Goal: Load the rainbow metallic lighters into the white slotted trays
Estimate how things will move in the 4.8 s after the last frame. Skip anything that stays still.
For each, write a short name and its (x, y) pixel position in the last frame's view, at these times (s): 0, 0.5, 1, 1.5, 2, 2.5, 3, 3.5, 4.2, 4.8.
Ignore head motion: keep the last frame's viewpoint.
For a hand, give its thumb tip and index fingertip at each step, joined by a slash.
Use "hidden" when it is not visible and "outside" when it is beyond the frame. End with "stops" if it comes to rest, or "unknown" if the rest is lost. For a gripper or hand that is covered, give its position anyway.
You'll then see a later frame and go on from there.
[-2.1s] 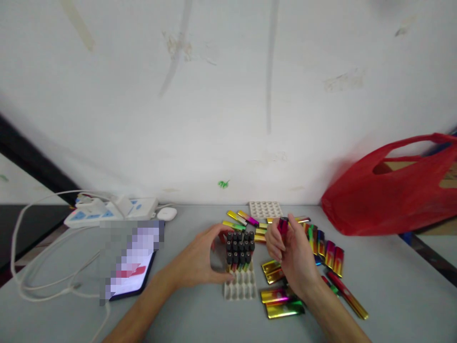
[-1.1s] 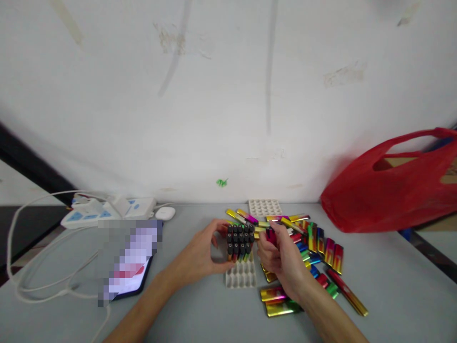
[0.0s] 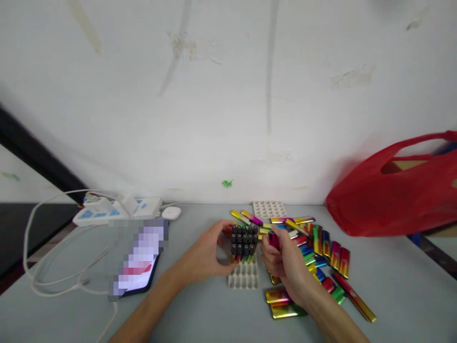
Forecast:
magenta and gold metallic lighter: (274, 241) (274, 240) (278, 234) (269, 239) (259, 251) (259, 253) stops
left hand: (236, 265)/(238, 230) (237, 265)/(238, 230) (235, 266)/(238, 230) (236, 265)/(238, 230) (237, 267)/(238, 230) (238, 268)/(237, 230) (236, 267)/(237, 231) (237, 267)/(237, 231) (230, 245)/(237, 227) (226, 236)/(227, 240)
right hand: (268, 226)/(275, 254) (268, 227)/(276, 252) (276, 218)/(270, 228) (268, 222)/(268, 233) (258, 248)/(259, 251) (259, 251)/(256, 252) (259, 250)/(256, 252) (259, 252)/(256, 253) (276, 224)/(271, 220) (274, 226)/(269, 221)

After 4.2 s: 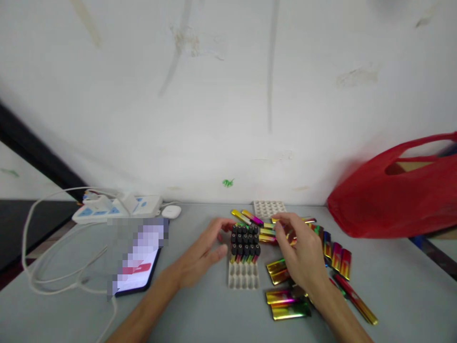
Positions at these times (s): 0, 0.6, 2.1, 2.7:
green and gold metallic lighter: hidden (229, 230) (290, 239) (286, 234)
left hand: (231, 245)/(238, 227) (226, 236)/(228, 239) (242, 265)/(236, 217) (236, 286)/(237, 220)
right hand: (277, 224)/(272, 220) (275, 226)/(270, 221) (293, 211)/(279, 227) (284, 211)/(276, 232)

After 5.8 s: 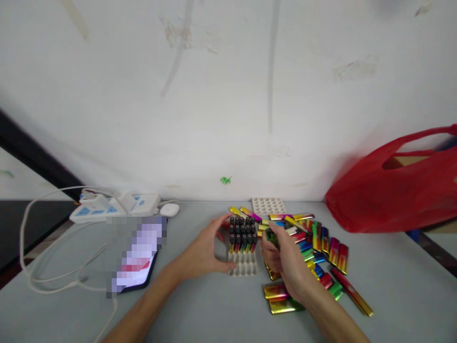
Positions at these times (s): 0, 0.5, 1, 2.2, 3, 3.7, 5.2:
green and gold metallic lighter: hidden (271, 239) (273, 234) (235, 261) (233, 251) stops
left hand: (236, 268)/(233, 215) (235, 266)/(233, 213) (236, 267)/(234, 214) (240, 276)/(237, 214) (237, 270)/(235, 214) stops

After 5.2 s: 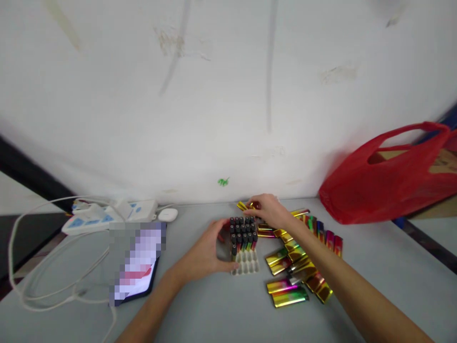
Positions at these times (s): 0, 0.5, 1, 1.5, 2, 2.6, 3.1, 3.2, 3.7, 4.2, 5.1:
gold and silver metallic lighter: (243, 207) (285, 229) (284, 222) (281, 226) (275, 236) (278, 235) (275, 236) (274, 235) (272, 232) (283, 228) (275, 229)
purple and gold metallic lighter: (253, 207) (293, 204) (278, 223) (272, 224) (271, 236) (273, 234) (270, 234) (269, 235) (265, 238) (262, 250) (262, 250)
right hand: (243, 212)/(248, 214) (291, 198)/(286, 203) (277, 214)/(274, 212) (272, 216)/(266, 226) (272, 217)/(273, 239) (278, 213)/(272, 233) (275, 217)/(271, 233) (275, 217)/(270, 232) (274, 217)/(271, 233) (279, 214)/(273, 232) (265, 229)/(268, 240)

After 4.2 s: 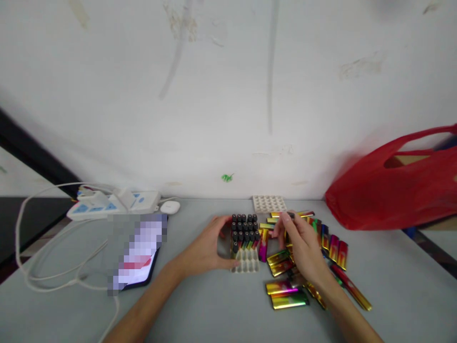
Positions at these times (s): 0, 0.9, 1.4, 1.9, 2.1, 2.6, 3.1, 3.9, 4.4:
gold and silver metallic lighter: (286, 229) (278, 230) (274, 241) (283, 229) (281, 229) (279, 233) (279, 235) (276, 239) (274, 239)
right hand: (283, 214)/(276, 232) (267, 228)/(269, 239) (260, 241)/(269, 258) (271, 227)/(281, 246) (275, 222)/(271, 240) (273, 220)/(282, 249) (277, 216)/(277, 247) (269, 228)/(278, 254) (270, 224)/(278, 254)

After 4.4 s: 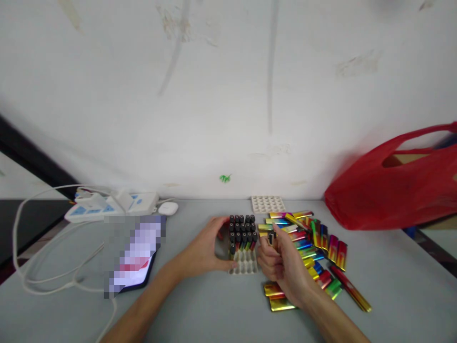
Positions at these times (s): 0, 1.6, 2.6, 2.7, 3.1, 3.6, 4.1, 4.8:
gold and silver metallic lighter: (272, 240) (270, 246) (274, 243) (272, 242) (265, 238) (245, 251) (241, 251) (239, 250)

